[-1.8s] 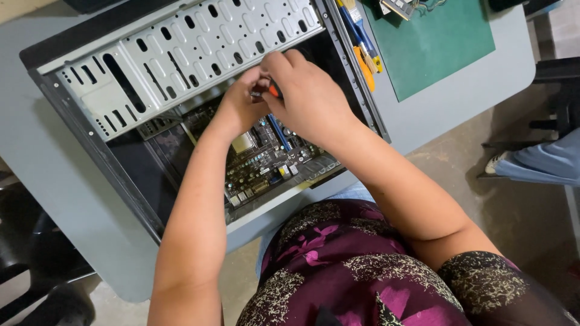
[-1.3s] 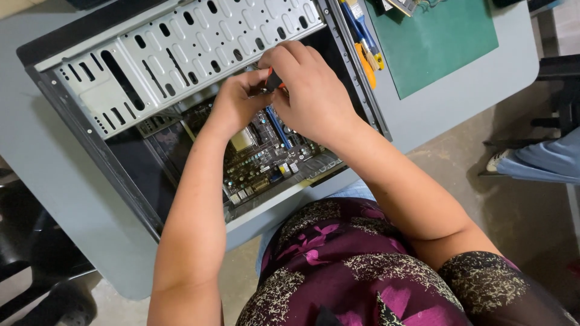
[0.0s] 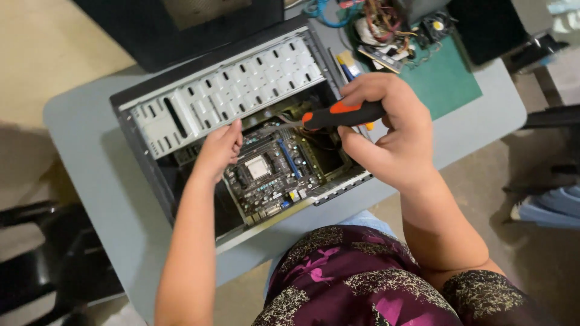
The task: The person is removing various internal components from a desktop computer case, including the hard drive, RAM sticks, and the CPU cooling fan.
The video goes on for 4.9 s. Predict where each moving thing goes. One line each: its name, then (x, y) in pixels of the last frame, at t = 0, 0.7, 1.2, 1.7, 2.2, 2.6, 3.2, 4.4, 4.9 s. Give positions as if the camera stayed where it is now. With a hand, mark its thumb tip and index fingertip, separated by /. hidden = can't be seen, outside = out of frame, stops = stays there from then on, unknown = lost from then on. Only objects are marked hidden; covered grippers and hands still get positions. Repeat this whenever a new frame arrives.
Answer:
black and orange screwdriver: (324, 117) (212, 150) (206, 150) (206, 151) (203, 153) hidden hidden hidden hidden
left hand: (239, 120)/(237, 144) (217, 161)/(218, 159) (209, 155)/(214, 158) (209, 158)/(216, 159) (208, 155)/(210, 170) (209, 157)/(209, 159) (201, 155)/(201, 163) (213, 157)/(210, 151) (206, 157)/(208, 162)
right hand: (347, 123)/(347, 107) (212, 155)/(192, 140) (207, 156)/(189, 143) (209, 157)/(191, 144) (204, 159)/(196, 148) (206, 163)/(195, 155) (194, 165)/(199, 149) (185, 159)/(196, 147) (189, 161)/(192, 154)

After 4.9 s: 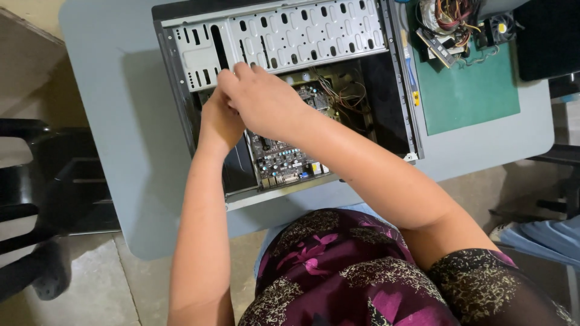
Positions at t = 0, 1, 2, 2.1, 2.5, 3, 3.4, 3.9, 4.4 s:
black and orange screwdriver: hidden hidden (249, 89) (264, 78) (311, 80) (388, 80) (396, 126) (375, 141) (380, 144)
left hand: (241, 102)/(242, 108) (245, 108)/(243, 118) (241, 118)/(240, 100) (224, 111)/(227, 94) (224, 90)/(241, 112) (251, 96)/(253, 115) (314, 114)/(320, 130) (330, 129)/(332, 133) (322, 128)/(321, 135)
right hand: (230, 99)/(235, 93) (246, 105)/(239, 97) (249, 95)/(257, 77) (259, 89)/(270, 68) (329, 63)/(340, 43) (409, 70)/(416, 54) (418, 123)/(426, 114) (376, 144)/(382, 134) (384, 145)/(391, 140)

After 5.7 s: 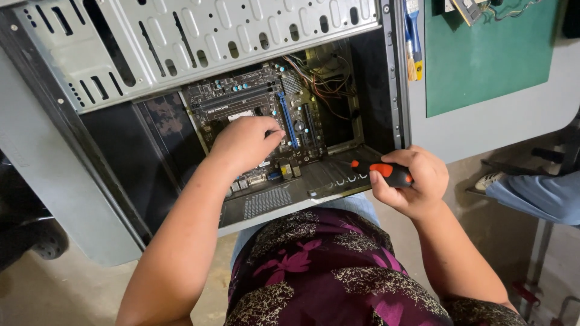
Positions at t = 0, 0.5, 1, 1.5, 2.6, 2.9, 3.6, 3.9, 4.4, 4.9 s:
black and orange screwdriver: (365, 168) (367, 166) (355, 177) (353, 174) (360, 172) (358, 170) (358, 167) (351, 171) (354, 173) (360, 168)
left hand: (278, 135)/(279, 140) (276, 135)/(277, 139) (354, 182)/(365, 172) (357, 189)/(361, 177) (360, 184)/(360, 170) (359, 187)/(364, 179) (369, 191)/(361, 164) (362, 190)/(356, 178) (362, 188)/(358, 172) (365, 188)/(362, 166)
right hand: (371, 168)/(381, 159) (376, 166)/(386, 158) (360, 189)/(356, 181) (363, 190)/(369, 178) (360, 190)/(369, 168) (372, 186)/(371, 182) (358, 186)/(366, 164) (360, 195)/(359, 188) (349, 197)/(357, 174) (356, 185)/(373, 165)

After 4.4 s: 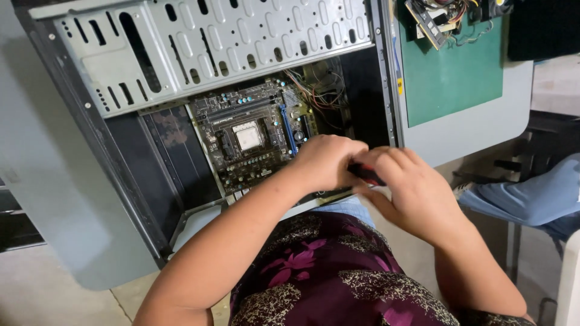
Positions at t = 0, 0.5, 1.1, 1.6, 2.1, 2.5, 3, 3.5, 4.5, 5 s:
black and orange screwdriver: (359, 170) (364, 165) (357, 169) (359, 167) (359, 166) (387, 166) (436, 152) (370, 182) (341, 179) (339, 178)
left hand: (366, 185)/(361, 170) (369, 183)/(365, 164) (363, 183)/(358, 170) (359, 182)/(364, 165) (362, 177)/(358, 161) (384, 169)/(371, 161) (339, 109)/(329, 146) (346, 134)/(340, 154) (330, 183)/(335, 184) (326, 181)/(333, 184)
right hand: (357, 192)/(364, 170) (362, 181)/(376, 162) (362, 192)/(363, 174) (363, 182)/(373, 164) (363, 175)/(372, 156) (394, 173)/(402, 153) (476, 153)/(494, 144) (382, 186)/(390, 173) (353, 181)/(358, 181) (351, 181)/(357, 180)

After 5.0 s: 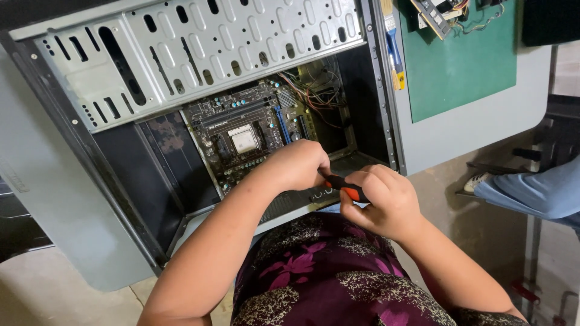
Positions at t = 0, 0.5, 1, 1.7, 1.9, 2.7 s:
black and orange screwdriver: (334, 182) (332, 183) (326, 185) (326, 176) stops
left hand: (322, 185)/(330, 187) (320, 182)/(328, 186) (322, 195)/(325, 197) (335, 189)/(333, 186) (328, 188)/(325, 186) (326, 190)/(325, 190)
right hand: (345, 185)/(351, 185) (339, 194)/(342, 190) (335, 209)/(338, 204) (335, 197)/(338, 191) (348, 195)/(338, 199) (342, 195)/(331, 192)

